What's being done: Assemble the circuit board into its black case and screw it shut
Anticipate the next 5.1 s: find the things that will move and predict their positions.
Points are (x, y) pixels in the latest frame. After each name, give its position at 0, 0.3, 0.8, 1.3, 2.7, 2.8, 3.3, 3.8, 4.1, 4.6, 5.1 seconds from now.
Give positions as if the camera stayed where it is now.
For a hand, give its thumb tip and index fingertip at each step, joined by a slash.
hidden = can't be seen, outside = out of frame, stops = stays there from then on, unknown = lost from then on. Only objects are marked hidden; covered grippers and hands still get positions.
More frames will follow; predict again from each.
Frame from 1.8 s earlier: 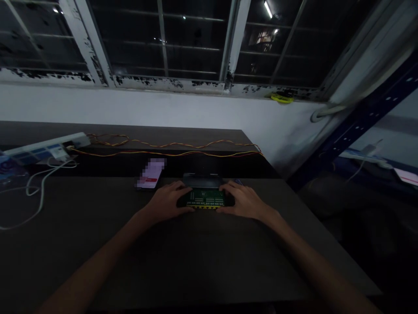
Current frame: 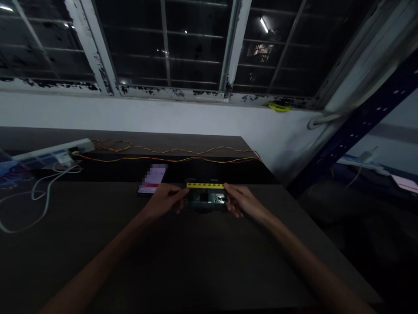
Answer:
left hand: (191, 190)/(182, 208) (192, 192)/(181, 207) (187, 195)/(187, 191) (188, 185)/(188, 196) (189, 189)/(190, 184) (187, 189)/(188, 181) (189, 185)/(190, 186) (189, 189)/(181, 204) (189, 191)/(188, 196) (191, 191)/(188, 204) (189, 191)/(191, 186)
right hand: (223, 184)/(227, 203) (224, 186)/(230, 204) (221, 188)/(227, 208) (219, 193)/(214, 213) (216, 194)/(210, 213) (217, 191)/(215, 210) (222, 185)/(225, 199) (222, 188)/(226, 199) (223, 188)/(224, 200) (225, 187)/(225, 198) (226, 186)/(225, 184)

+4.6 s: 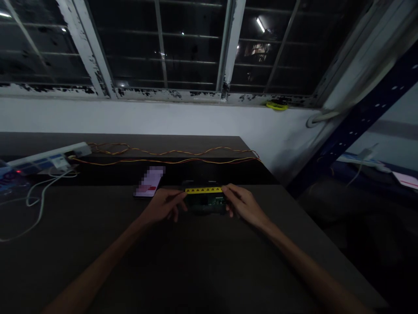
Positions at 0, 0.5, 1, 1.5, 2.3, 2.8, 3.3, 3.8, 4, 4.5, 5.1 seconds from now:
green circuit board with yellow ports: (204, 197) (204, 190) (207, 191) (206, 194) (205, 195) (204, 192) (204, 195) (204, 203) (203, 205) stops
left hand: (188, 194)/(185, 207) (186, 194)/(188, 188) (189, 195)/(190, 189) (190, 199)/(190, 192) (189, 200)/(189, 191) (188, 204)/(185, 178) (186, 203)/(187, 183) (187, 213)/(188, 194) (187, 217)/(188, 197) stops
right hand: (223, 189)/(223, 200) (223, 188)/(222, 186) (224, 193)/(221, 188) (222, 197)/(220, 192) (222, 201)/(220, 192) (221, 203)/(220, 187) (223, 203)/(217, 184) (219, 213)/(215, 196) stops

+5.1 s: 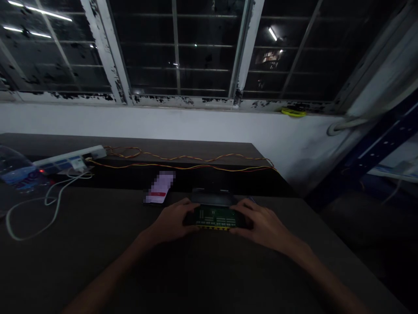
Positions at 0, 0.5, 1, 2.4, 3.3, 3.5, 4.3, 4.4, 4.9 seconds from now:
small screwdriver: (256, 207) (256, 207) (263, 216) (262, 191) (242, 205) (238, 207) (235, 215) (236, 213) (232, 203)
left hand: (199, 228)/(201, 207) (199, 227)/(200, 207) (200, 227)/(201, 206) (202, 225)/(202, 206) (216, 223)/(213, 217) (217, 224)/(215, 221) (216, 225)/(216, 220) (218, 227)/(214, 212) (212, 234)/(215, 211)
right hand: (233, 229)/(229, 210) (256, 198)/(258, 192) (253, 204)/(253, 197) (255, 193)/(256, 176) (245, 189)/(247, 173) (241, 193)/(244, 177) (235, 203)/(237, 182) (236, 197)/(238, 176) (231, 199)/(227, 179)

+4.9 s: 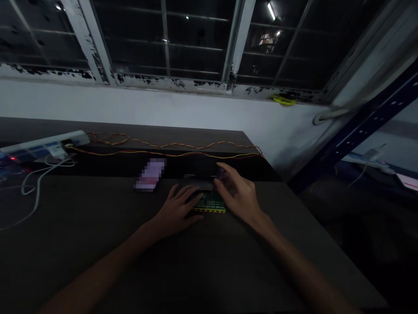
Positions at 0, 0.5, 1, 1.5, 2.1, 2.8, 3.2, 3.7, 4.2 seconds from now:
left hand: (201, 216)/(205, 196) (201, 211)/(204, 195) (199, 210)/(206, 198) (206, 212)/(210, 198) (205, 211)/(210, 198) (206, 206)/(211, 199) (203, 202)/(207, 199) (194, 208)/(191, 185) (194, 216)/(193, 195)
right hand: (220, 183)/(216, 164) (216, 187)/(212, 167) (214, 187)/(210, 168) (214, 186)/(208, 165) (213, 187)/(207, 165) (211, 189)/(206, 171) (210, 188)/(208, 171) (210, 185)/(206, 167) (213, 188)/(210, 167)

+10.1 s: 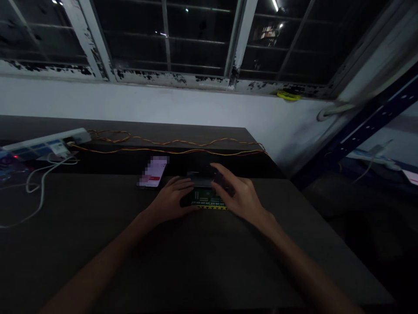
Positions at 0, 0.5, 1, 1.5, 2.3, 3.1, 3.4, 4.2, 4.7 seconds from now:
small screwdriver: (216, 178) (216, 179) (235, 171) (248, 171) (243, 172) (238, 172) (238, 174) (236, 172) (232, 174)
right hand: (217, 184)/(211, 164) (213, 184)/(212, 168) (230, 172)/(234, 154) (243, 167)/(246, 154) (240, 168)/(244, 153) (237, 166)/(242, 154) (236, 166)/(241, 156) (232, 170)/(235, 154) (230, 178)/(227, 159)

